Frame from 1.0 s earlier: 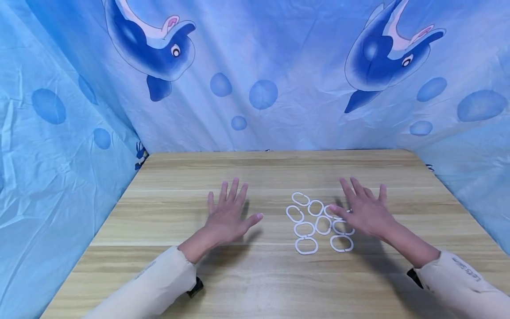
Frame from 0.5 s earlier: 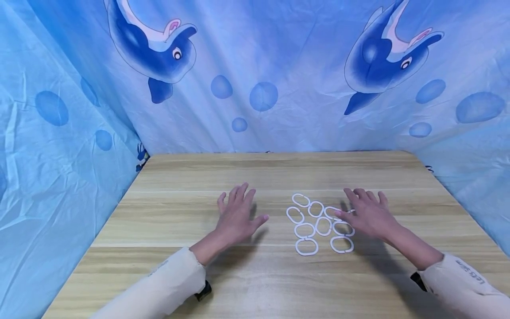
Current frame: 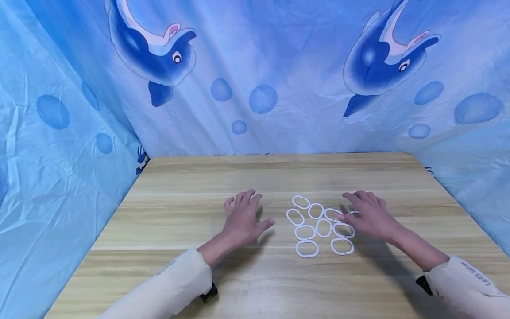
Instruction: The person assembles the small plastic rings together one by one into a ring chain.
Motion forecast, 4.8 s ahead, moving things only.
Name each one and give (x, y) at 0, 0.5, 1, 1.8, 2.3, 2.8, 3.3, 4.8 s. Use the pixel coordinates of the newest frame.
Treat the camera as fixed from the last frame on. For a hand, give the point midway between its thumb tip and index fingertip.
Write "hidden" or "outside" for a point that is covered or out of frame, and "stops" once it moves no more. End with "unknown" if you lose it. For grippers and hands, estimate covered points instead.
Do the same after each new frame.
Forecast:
left hand: (263, 209) (272, 211) (280, 211) (291, 217) stops
right hand: (338, 207) (344, 208) (354, 214) (352, 218) stops

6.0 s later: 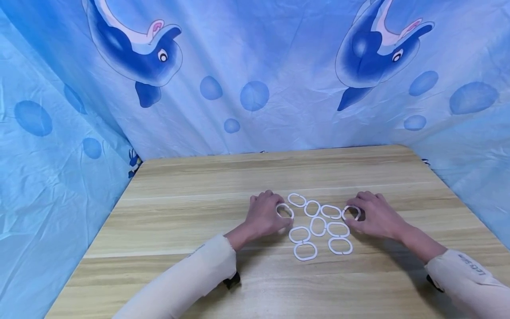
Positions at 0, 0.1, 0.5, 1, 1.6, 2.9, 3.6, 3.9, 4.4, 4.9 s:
white plastic ring: (351, 213) (350, 210) (345, 204) (329, 200) (312, 201) (300, 202) (299, 204) stops
right hand: (344, 216) (344, 213) (339, 206) (323, 203) (305, 204) (292, 206) stops

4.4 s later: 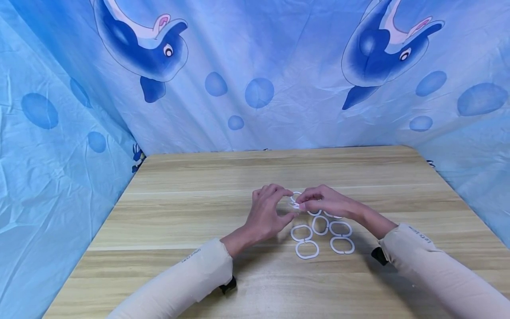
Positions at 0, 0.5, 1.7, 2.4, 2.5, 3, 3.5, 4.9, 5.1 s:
white plastic ring: (292, 204) (294, 210) (291, 208) (286, 209) (284, 208) (285, 210) stops
white plastic ring: (301, 204) (301, 205) (295, 195) (291, 196) (290, 197) (291, 198) stops
left hand: (291, 206) (292, 207) (285, 200) (279, 198) stops
right hand: (296, 206) (295, 205) (309, 192) (334, 195) (335, 196) (333, 207) stops

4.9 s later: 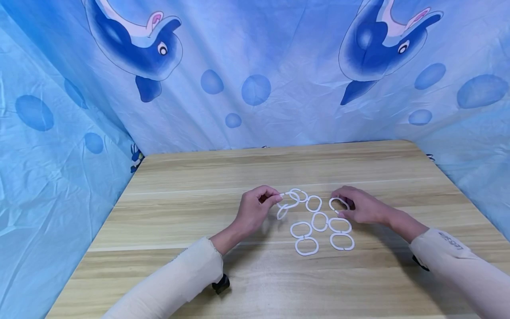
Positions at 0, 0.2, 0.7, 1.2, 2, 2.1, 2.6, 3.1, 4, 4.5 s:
white plastic ring: (339, 206) (339, 205) (335, 197) (326, 184) (314, 184) (312, 184) (301, 187) (295, 191) (298, 197) (300, 196)
right hand: (332, 207) (332, 208) (328, 201) (321, 186) (308, 186) (306, 187) (294, 189) (286, 193) (291, 200) (292, 200)

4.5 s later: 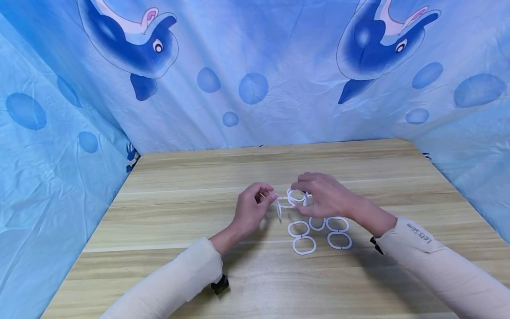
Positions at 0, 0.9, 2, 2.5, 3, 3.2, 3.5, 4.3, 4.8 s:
white plastic ring: (297, 196) (295, 198) (286, 198) stops
left hand: (272, 195) (282, 202) (275, 195) stops
right hand: (289, 200) (286, 204) (307, 190) (323, 197) (334, 223) (335, 228) (334, 230) (336, 232) (333, 225)

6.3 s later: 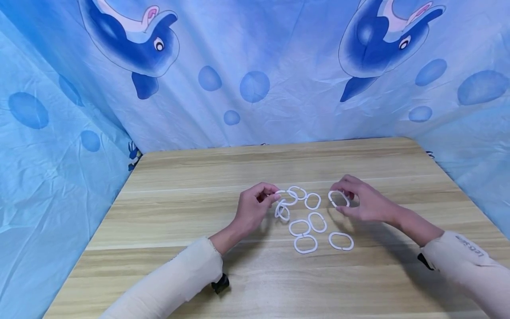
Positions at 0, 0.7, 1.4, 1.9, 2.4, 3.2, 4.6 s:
white plastic ring: (339, 199) (328, 186) (313, 184) (299, 188) (298, 195) (296, 200) (297, 200)
right hand: (331, 201) (321, 189) (305, 185) (290, 191) (287, 197) (287, 203) (283, 205)

